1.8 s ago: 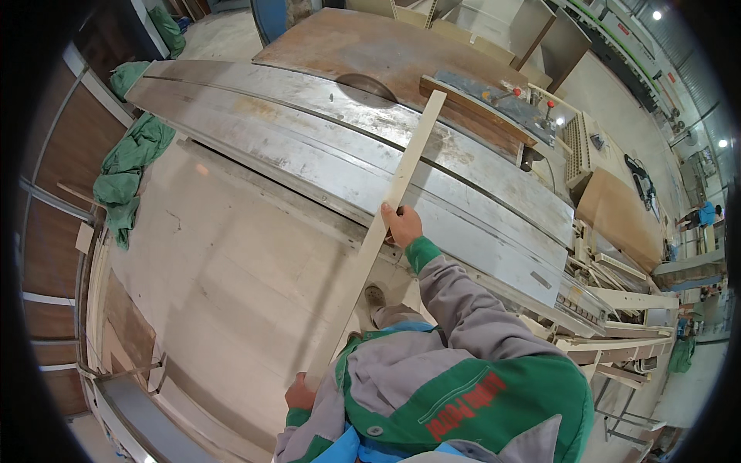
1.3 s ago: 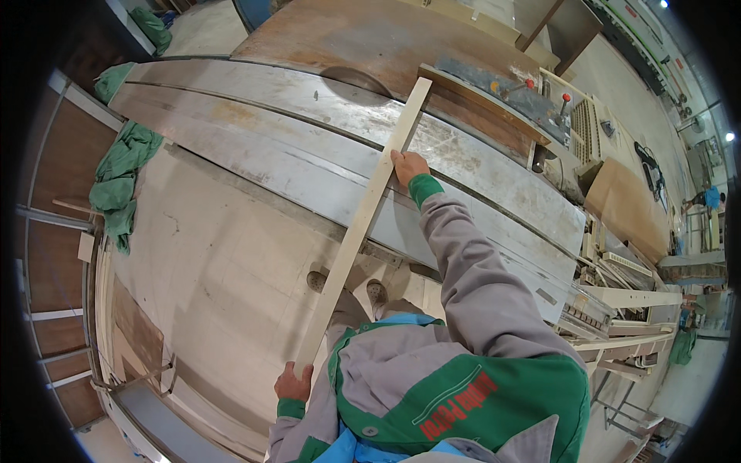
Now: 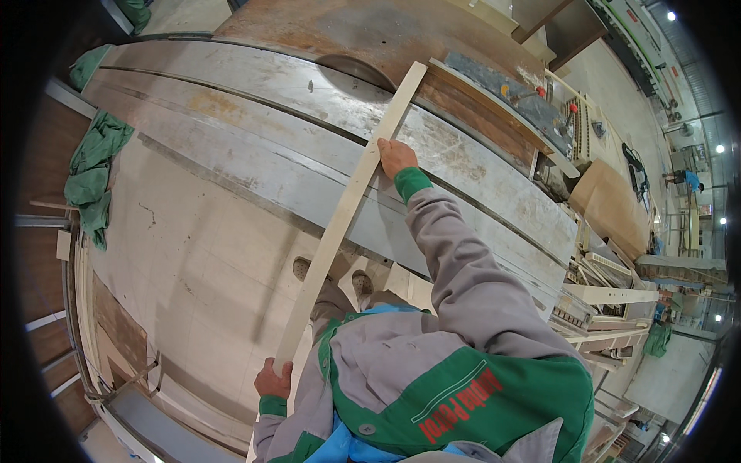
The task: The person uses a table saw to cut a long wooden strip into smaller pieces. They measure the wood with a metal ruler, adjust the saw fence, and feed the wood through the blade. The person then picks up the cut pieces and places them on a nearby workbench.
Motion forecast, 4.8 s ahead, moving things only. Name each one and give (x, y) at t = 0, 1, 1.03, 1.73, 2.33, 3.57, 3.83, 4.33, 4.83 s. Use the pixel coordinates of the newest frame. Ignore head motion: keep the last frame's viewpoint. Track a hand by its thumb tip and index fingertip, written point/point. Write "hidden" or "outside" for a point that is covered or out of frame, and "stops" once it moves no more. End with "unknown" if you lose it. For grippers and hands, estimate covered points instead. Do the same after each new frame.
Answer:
long pale wooden strip: (338, 226) (327, 223) (327, 223) (322, 217) (305, 238) (348, 229) (343, 230) (337, 226) (331, 222)
right hand: (382, 139)/(383, 150) (371, 138)/(372, 150) (370, 138)/(372, 150) (368, 132)/(371, 145) (341, 149)/(349, 158) (397, 132)/(398, 143) (395, 132)/(394, 143) (385, 130)/(388, 139) (382, 128)/(384, 137)

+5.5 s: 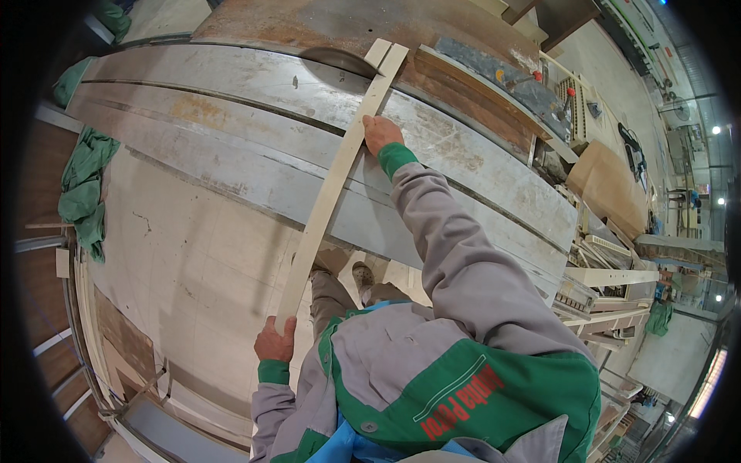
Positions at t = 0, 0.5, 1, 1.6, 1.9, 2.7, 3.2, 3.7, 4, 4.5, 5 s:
long pale wooden strip: (317, 220) (313, 220) (313, 220) (313, 220) (313, 221) (313, 222) (313, 222) (311, 223) (295, 235) (282, 243) (213, 401)
left hand: (294, 317)/(279, 322) (289, 316)/(275, 320) (290, 316)/(274, 320) (290, 317)/(276, 320) (289, 317)/(274, 319) (290, 317)/(276, 320) (292, 318)/(277, 321) (289, 319)/(275, 323) (283, 318)/(270, 323) (304, 354)/(286, 354) (198, 412)/(201, 383)
right hand: (367, 116)/(368, 127) (365, 116)/(367, 127) (363, 116)/(366, 126) (363, 115)/(365, 127) (363, 116)/(365, 127) (362, 115)/(364, 125) (361, 114)/(364, 126) (363, 116)/(365, 126) (337, 112)/(342, 121) (291, 182)/(293, 185) (309, 367)/(289, 318)

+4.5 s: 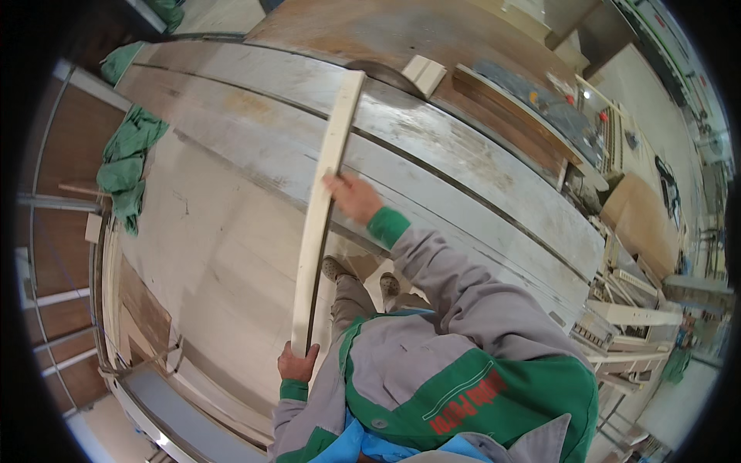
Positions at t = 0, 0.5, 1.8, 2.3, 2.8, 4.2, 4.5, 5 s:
long pale wooden strip: (313, 237) (216, 361) (562, 354) (625, 366) (606, 390) hidden hidden hidden
left hand: (316, 346)/(299, 344) (199, 366)/(209, 343) (561, 331)/(571, 286) (567, 363)/(565, 350) (490, 343)/(479, 338) (452, 309)/(460, 300) (446, 290)/(454, 281) (442, 287)/(447, 283)
right hand: (327, 180)/(330, 184) (317, 355)/(307, 305) (554, 381)/(565, 370) (593, 397)/(594, 394) (585, 397)/(582, 401) (580, 388)/(579, 387) (579, 389)/(580, 388) (548, 385)/(548, 380)

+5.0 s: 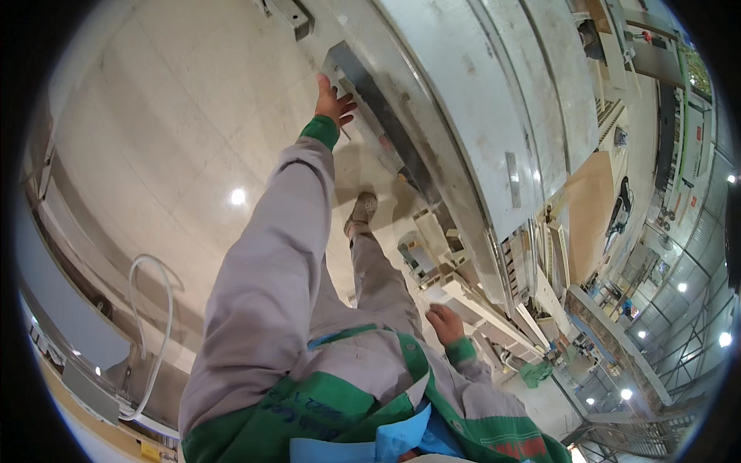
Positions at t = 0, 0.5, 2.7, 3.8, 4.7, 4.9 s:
left hand: (325, 74)/(336, 89) (316, 288)/(285, 266) (99, 159)/(95, 160) unknown
right hand: (427, 313)/(429, 307) (347, 187)/(357, 181) unknown

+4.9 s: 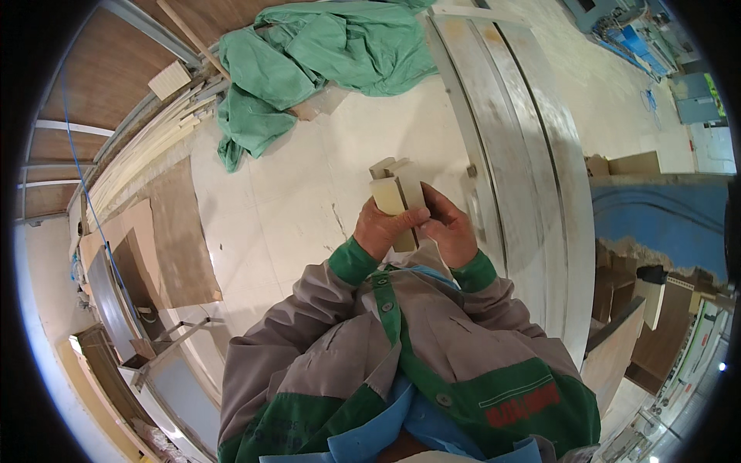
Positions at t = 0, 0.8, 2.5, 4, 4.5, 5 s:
short wooden block: (390, 203) outside outside (665, 170) (675, 236) (678, 288)
short wooden block: (410, 194) outside (588, 53) (636, 177) (638, 241) (642, 309)
left hand: (420, 211)/(419, 201) outside outside (671, 179)/(670, 181) (682, 252)/(680, 250) (685, 298)/(684, 299)
right hand: (423, 223)/(420, 182) outside (592, 41)/(595, 50) (649, 172)/(644, 173) (652, 241)/(645, 246) (653, 306)/(649, 311)

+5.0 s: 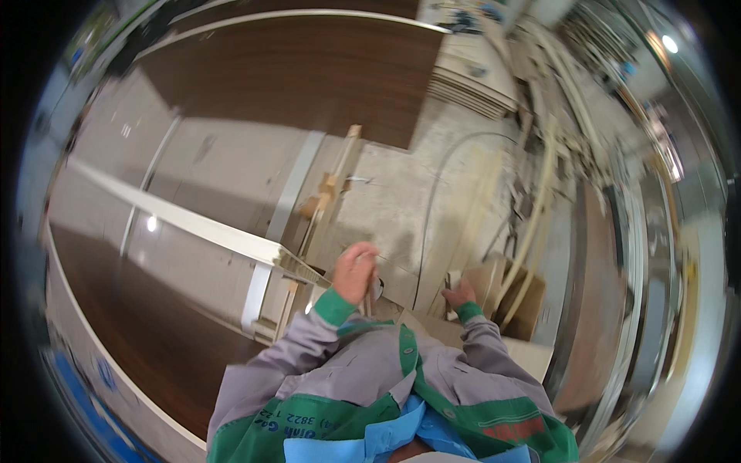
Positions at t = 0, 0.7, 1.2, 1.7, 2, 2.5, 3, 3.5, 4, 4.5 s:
short wooden block: (370, 295) (306, 139) (286, 88) (206, 102) (188, 88) (174, 57) (179, 50) (183, 44) (188, 38) (188, 39)
short wooden block: (452, 289) (366, 172) (291, 79) (231, 64) (213, 29) (202, 34) stops
left hand: (371, 258)/(375, 257) (285, 140)/(277, 140) (268, 83)/(267, 85) (196, 96)/(196, 98) (178, 84)/(179, 85) (179, 51)/(178, 52) (193, 38)/(195, 37) stops
right hand: (441, 289)/(454, 283) (402, 145)/(411, 152) (299, 75)/(296, 83) (240, 60)/(247, 64) (220, 29)/(226, 30) (207, 34)/(210, 34) (204, 31)/(207, 28) (207, 31)/(213, 26) stops

